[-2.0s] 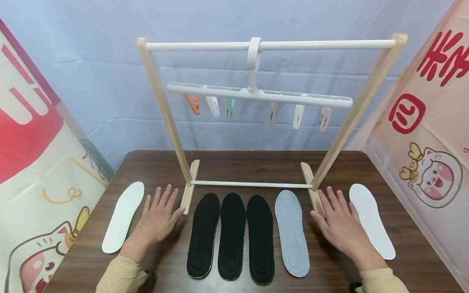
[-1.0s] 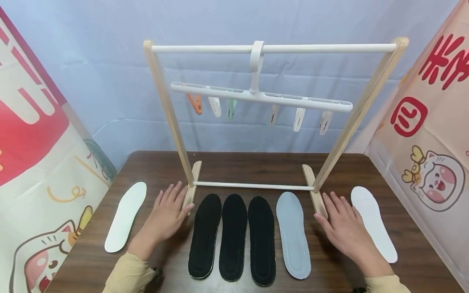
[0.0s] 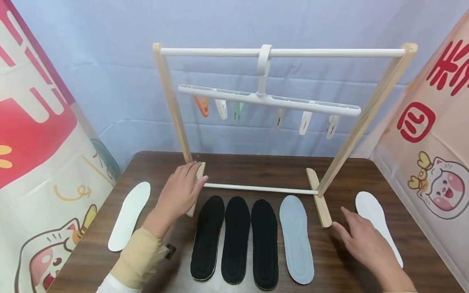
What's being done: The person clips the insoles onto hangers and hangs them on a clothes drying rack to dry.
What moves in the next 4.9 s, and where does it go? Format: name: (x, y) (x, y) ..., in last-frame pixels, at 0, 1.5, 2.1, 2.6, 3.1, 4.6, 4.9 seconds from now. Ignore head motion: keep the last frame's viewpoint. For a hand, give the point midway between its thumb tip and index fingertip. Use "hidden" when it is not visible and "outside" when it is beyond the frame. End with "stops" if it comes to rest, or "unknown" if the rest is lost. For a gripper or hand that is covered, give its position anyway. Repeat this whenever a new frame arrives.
left hand: (208, 170) (212, 118) (212, 99) (206, 98) (208, 109) stops
right hand: (343, 215) (366, 224) (373, 230) (378, 234) (381, 235) (393, 239) unknown

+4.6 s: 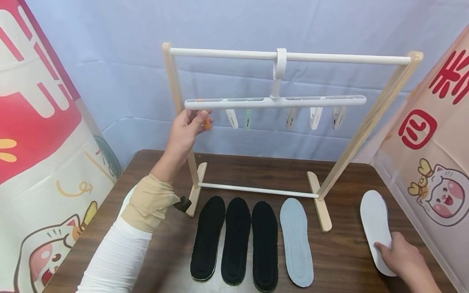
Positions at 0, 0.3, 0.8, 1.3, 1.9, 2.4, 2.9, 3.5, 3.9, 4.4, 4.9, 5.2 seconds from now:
white insole: (377, 232) (378, 232) (378, 233) (372, 233) (365, 234) (358, 233) (353, 233) (342, 229) (336, 228) (334, 228) (332, 228) (325, 225)

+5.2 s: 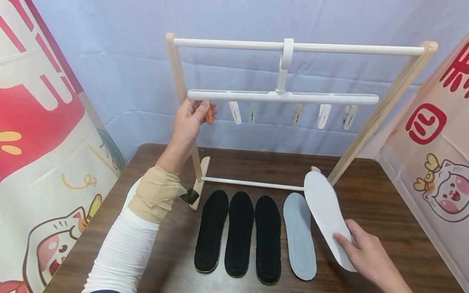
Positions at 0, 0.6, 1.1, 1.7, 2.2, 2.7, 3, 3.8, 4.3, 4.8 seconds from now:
white insole: (329, 220) (313, 212) (305, 210) (299, 207) (293, 205) (287, 204) (282, 203) (270, 202) (265, 202) (260, 201)
right hand: (341, 229) (326, 222) (318, 219) (312, 216) (306, 215) (301, 215) (297, 215) (285, 214) (280, 213) (275, 212)

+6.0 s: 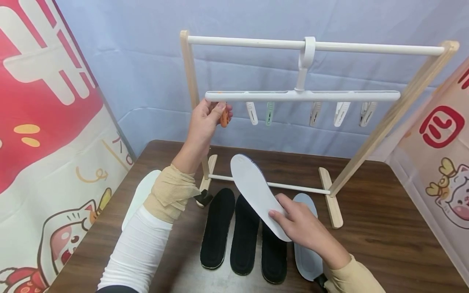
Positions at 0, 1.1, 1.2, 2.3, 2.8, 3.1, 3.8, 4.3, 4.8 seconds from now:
white insole: (259, 196) (249, 186) (248, 186) (245, 176) (242, 173) (241, 171) (239, 168) stops
right hand: (276, 211) (265, 199) (264, 197) (260, 190) (258, 187) (255, 185) (253, 182) (250, 181) (248, 180)

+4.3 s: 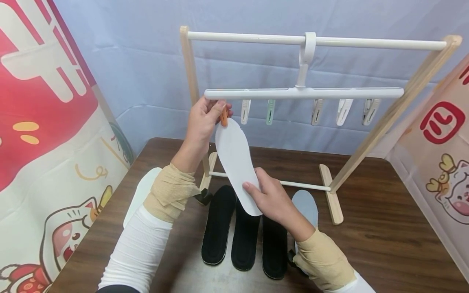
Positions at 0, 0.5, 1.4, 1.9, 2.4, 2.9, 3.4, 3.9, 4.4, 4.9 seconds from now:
white insole: (237, 165) (236, 164) (232, 166) (231, 166) (230, 166) (230, 166) (228, 166) (227, 166) (227, 166) (226, 162)
right hand: (251, 180) (248, 178) (243, 180) (240, 180) (240, 181) (239, 181) (237, 181) (236, 181) (237, 179) (239, 174)

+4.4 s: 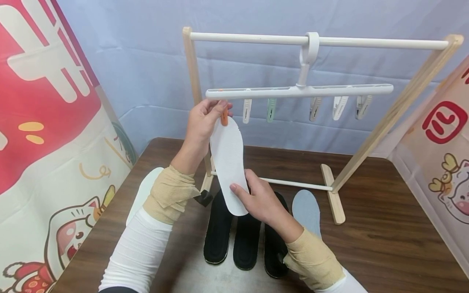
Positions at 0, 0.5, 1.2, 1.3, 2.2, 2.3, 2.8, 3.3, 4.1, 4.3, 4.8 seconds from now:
white insole: (229, 165) (228, 161) (226, 158) (226, 158) (224, 151) stops
left hand: (233, 102) (234, 103) (233, 103) (233, 103) (233, 101) (233, 101) (234, 103) (236, 103) (226, 103) (223, 103) (220, 108)
right hand: (239, 179) (241, 174) (246, 173) (246, 173) (251, 173) (252, 174) (256, 174) (260, 176) (266, 180) (268, 180) (271, 182)

